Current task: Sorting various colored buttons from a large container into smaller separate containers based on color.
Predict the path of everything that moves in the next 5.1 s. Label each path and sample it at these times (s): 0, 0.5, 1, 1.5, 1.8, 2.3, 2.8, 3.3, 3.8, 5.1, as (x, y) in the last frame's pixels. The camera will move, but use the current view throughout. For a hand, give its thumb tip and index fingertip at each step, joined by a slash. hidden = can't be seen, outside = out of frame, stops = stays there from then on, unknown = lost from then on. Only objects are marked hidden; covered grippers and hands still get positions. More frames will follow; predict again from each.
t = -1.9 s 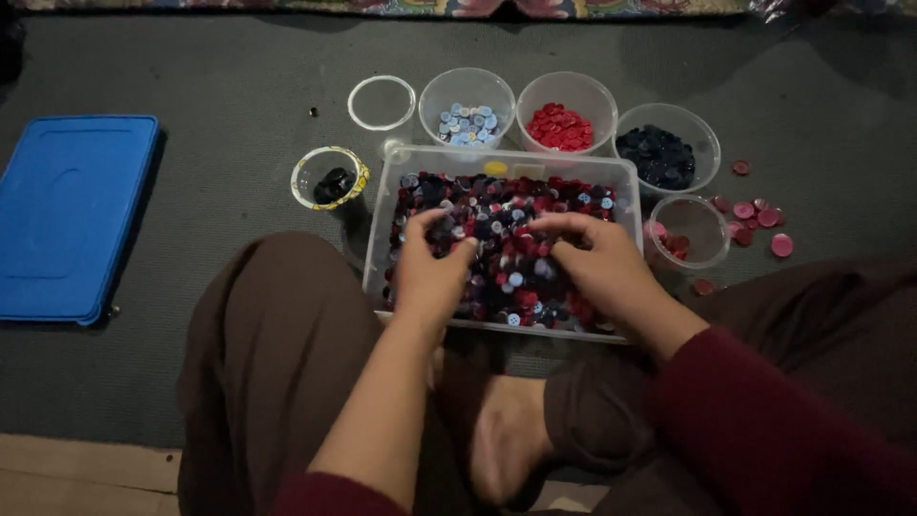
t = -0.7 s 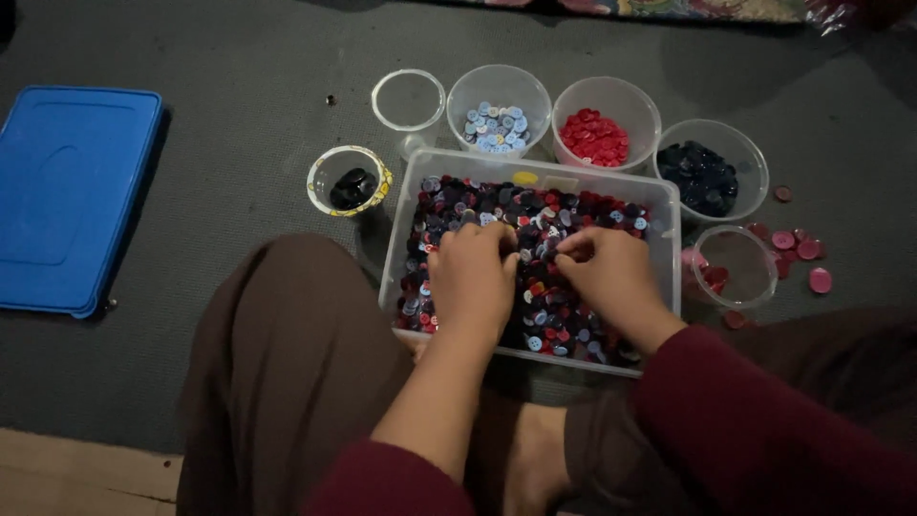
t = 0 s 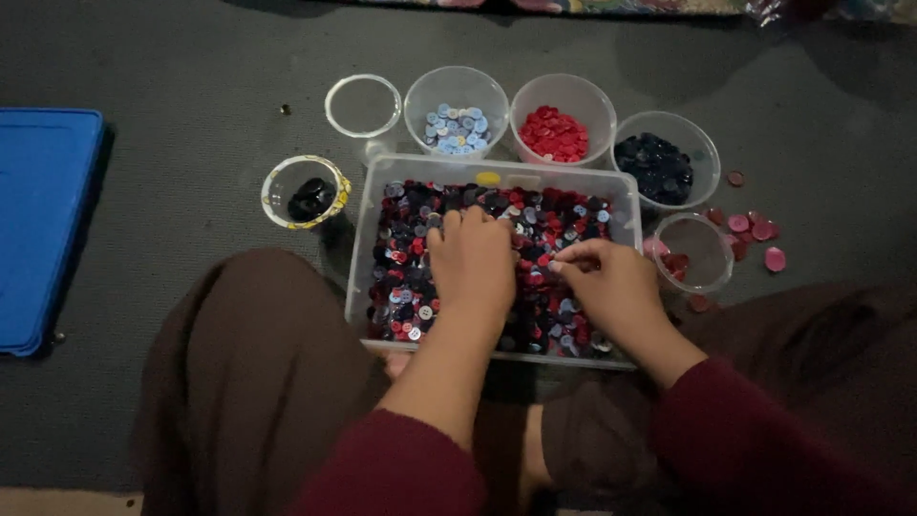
light blue button: (553, 265) (551, 272) (517, 197) hidden hidden hidden hidden hidden hidden hidden
left hand: (510, 253)/(503, 240) (513, 250)/(510, 246) (486, 253)/(485, 246) (467, 224)/(473, 225) (477, 164)/(442, 153) (478, 286)/(471, 269) (487, 292)/(449, 254) (491, 287)/(480, 266) (493, 287)/(495, 277) (520, 298)/(510, 293)
right hand: (560, 273)/(561, 266) (556, 280)/(555, 271) (525, 197)/(522, 188) (518, 258)/(514, 241) (539, 268)/(539, 244) (529, 316)/(530, 301) (543, 305)/(545, 275) (522, 282)/(533, 265) (572, 307)/(565, 279) (552, 292)/(559, 292)

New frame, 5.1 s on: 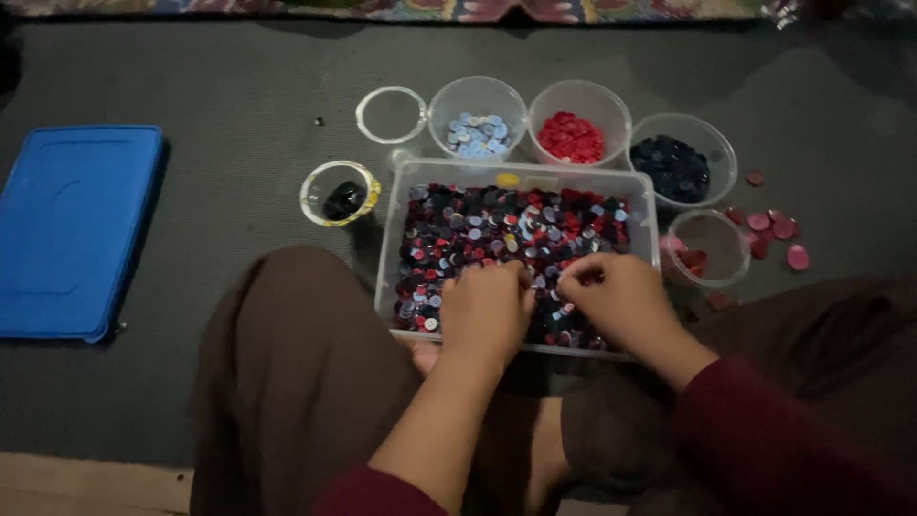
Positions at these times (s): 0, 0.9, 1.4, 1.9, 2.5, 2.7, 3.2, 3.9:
light blue button: hidden (487, 239) (478, 194) hidden hidden hidden hidden hidden
light blue button: hidden hidden hidden (536, 241) (555, 243) (572, 241) (573, 255) hidden
left hand: (531, 293)/(522, 290) (482, 249)/(484, 249) (461, 195)/(465, 198) (522, 259)/(525, 241) (515, 249)/(507, 236) (519, 246)/(516, 245) (510, 249)/(513, 243) (482, 254)/(482, 251)
right hand: (562, 287)/(569, 287) (502, 171)/(509, 171) (547, 244)/(554, 227) (539, 256)/(528, 234) (557, 238)/(554, 229) (582, 234)/(567, 225) (572, 266)/(573, 247) (498, 127)/(510, 101)

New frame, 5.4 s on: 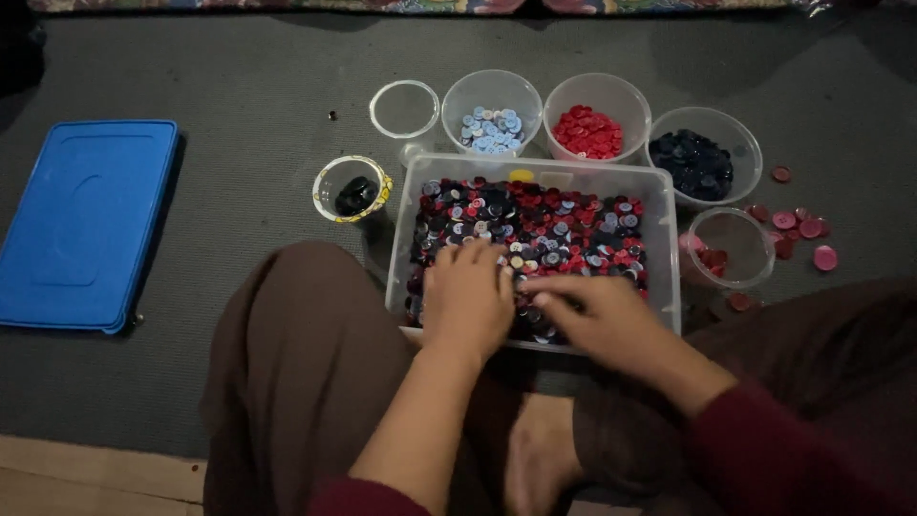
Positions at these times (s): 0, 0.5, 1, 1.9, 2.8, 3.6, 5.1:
left hand: (507, 273)/(502, 253) (483, 271)/(471, 245) (488, 280)/(480, 264) (497, 288)/(492, 279) (542, 268)/(536, 254) (548, 268)/(540, 259) (572, 306)/(558, 285)
right hand: (547, 304)/(525, 291) (580, 286)/(574, 260) (569, 239)/(564, 223) (587, 267)/(584, 259) (602, 287)/(590, 272) (602, 290)/(601, 266) (587, 329)/(582, 303)

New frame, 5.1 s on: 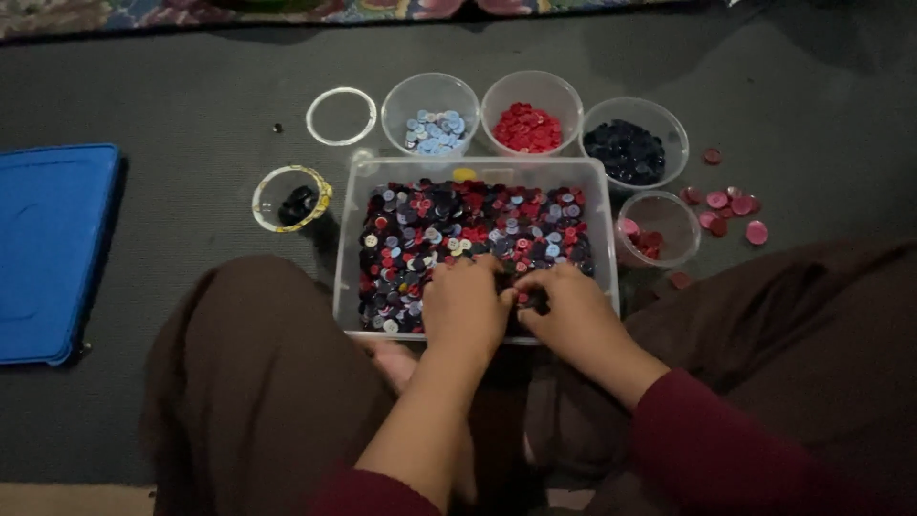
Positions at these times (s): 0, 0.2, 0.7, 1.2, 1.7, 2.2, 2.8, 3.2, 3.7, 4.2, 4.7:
red button: hidden (521, 298) (538, 274) (535, 258) (528, 256) (530, 264) (525, 269) (515, 215) hidden hidden hidden
dark navy button: hidden hidden hidden hidden hidden hidden hidden hidden hidden (543, 254) (516, 254)
left hand: (509, 294)/(496, 276) (502, 286)/(496, 279) (532, 286)/(529, 271) (522, 264)/(523, 256) (517, 264)/(520, 253) (527, 272)/(530, 257) (527, 282)/(520, 268) (515, 219)/(505, 216) (501, 225)/(491, 210) (482, 270)/(478, 254) (490, 252)/(488, 246)
right hand: (525, 316)/(520, 292) (523, 313)/(520, 299) (538, 283)/(532, 269) (549, 258)/(535, 245) (537, 264)/(537, 243) (539, 273)/(541, 253) (532, 289)/(535, 262) (530, 287)/(532, 270) (540, 278)/(537, 267) (550, 254)/(543, 257) (523, 255)/(520, 250)

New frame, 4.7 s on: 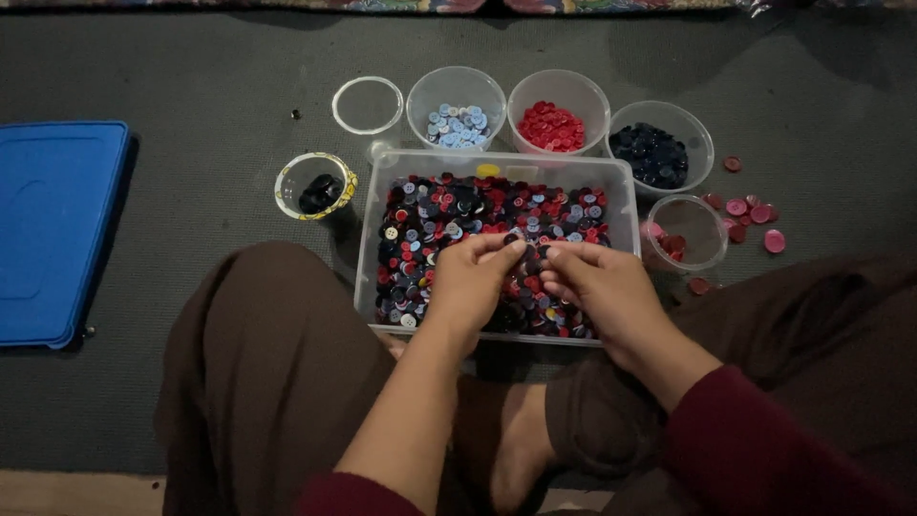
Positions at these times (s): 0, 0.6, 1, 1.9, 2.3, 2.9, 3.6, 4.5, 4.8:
dark navy button: (513, 239) (522, 242) (537, 243) (585, 155) hidden hidden hidden hidden hidden
dark navy button: hidden hidden hidden hidden hidden hidden (528, 283) (520, 254) (517, 255)
left hand: (519, 248)/(515, 242) (526, 252)/(523, 251) (539, 256)/(534, 252) (589, 174)/(585, 175) (541, 249)/(540, 238) (514, 260)/(510, 256) (524, 298)/(529, 283) (521, 267)/(516, 255) (517, 270)/(512, 259)
right hand: (553, 253)/(548, 247) (540, 263)/(548, 247) (551, 262)/(556, 250) (586, 235)/(572, 238) (556, 298)/(555, 269) (547, 287)/(547, 273) (559, 288)/(552, 280) (550, 286)/(546, 273) (559, 267)/(547, 257)

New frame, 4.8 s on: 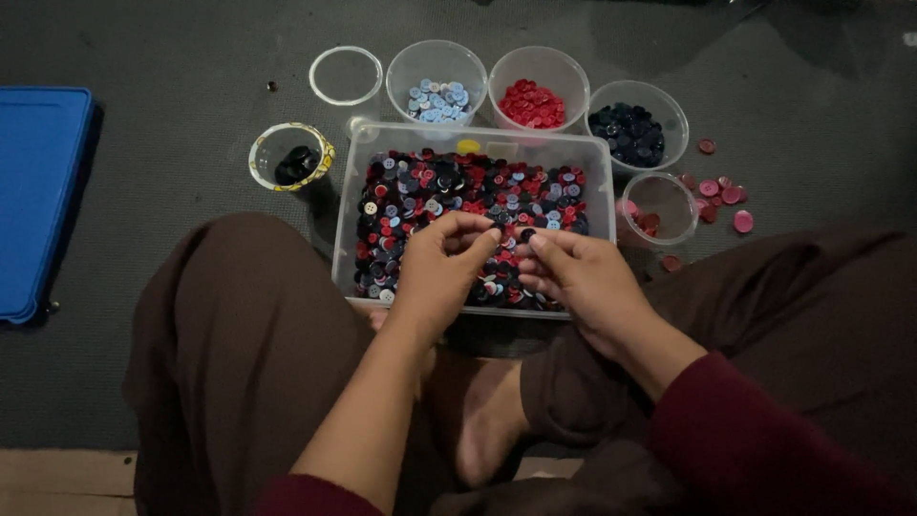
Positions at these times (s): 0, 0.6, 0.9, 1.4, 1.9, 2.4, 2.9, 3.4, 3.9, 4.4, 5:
dark navy button: (499, 226) (505, 233) (510, 242) hidden hidden hidden hidden hidden hidden hidden hidden
grey-blue button: hidden hidden hidden hidden hidden hidden hidden hidden (470, 230) (493, 219) (506, 237)
grey-blue button: hidden hidden hidden hidden hidden hidden hidden (488, 238) (492, 239) (517, 220) (512, 240)
left hand: (498, 241)/(494, 231) (502, 246)/(500, 235) (508, 251)/(505, 237) (577, 178)/(574, 180) (494, 261)/(486, 250) (478, 237)/(477, 232) (467, 238)/(465, 228) (461, 235)/(462, 232) (466, 237)/(467, 234) (486, 227)/(487, 220) (502, 245)/(500, 233)
right hand: (539, 237)/(528, 230) (522, 248)/(516, 240) (524, 250)/(517, 245) (548, 242)/(541, 235) (549, 235)/(548, 215) (533, 238)/(535, 218) (518, 246)/(506, 233) (500, 246)/(491, 236) (502, 248)/(497, 240) (518, 221)/(508, 220) (512, 247)/(510, 236)

